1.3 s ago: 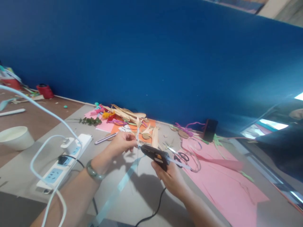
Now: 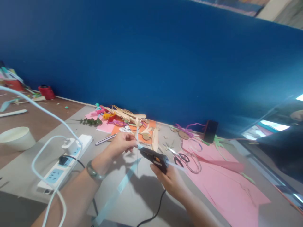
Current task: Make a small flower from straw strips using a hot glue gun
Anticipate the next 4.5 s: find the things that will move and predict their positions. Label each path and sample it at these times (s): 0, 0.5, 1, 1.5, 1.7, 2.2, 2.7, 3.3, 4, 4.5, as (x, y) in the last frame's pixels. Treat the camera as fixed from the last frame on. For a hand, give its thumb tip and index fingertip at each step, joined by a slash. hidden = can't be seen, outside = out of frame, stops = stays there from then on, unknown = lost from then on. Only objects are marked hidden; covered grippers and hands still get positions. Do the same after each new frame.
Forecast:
black hot glue gun: (154, 158) (155, 158) (154, 164) (159, 170) (166, 175) stops
straw flower on a thin stem: (137, 134) (137, 134) (135, 132) (138, 132) (142, 136) (144, 137) (139, 125) (141, 136) (157, 162) (161, 163)
light blue ribbon: (122, 185) (122, 184) (123, 183) (130, 177) (133, 177) (135, 181) (140, 162) (142, 198) outside (158, 223)
left hand: (138, 144)/(135, 145) (138, 144)/(135, 145) (136, 141)/(134, 143) (142, 142)/(135, 144) (144, 147)/(138, 149) (146, 148)/(141, 150) (144, 137)/(140, 138) (147, 152)/(141, 156) (159, 179)/(150, 182) (165, 182)/(154, 189)
right hand: (152, 163)/(154, 170) (153, 161)/(153, 166) (155, 170)/(159, 174) (166, 185)/(162, 164) (157, 155)/(149, 150) (150, 151)/(151, 153) (144, 175)/(139, 181) (176, 213)/(172, 212) (171, 191)/(168, 188) (168, 190)/(163, 183)

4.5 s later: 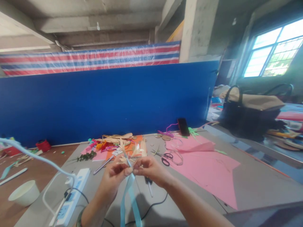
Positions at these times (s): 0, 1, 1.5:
straw flower on a thin stem: (128, 158) (121, 154) (124, 155)
left hand: (132, 168)/(127, 176) (127, 161)/(124, 164) (130, 162)/(128, 164)

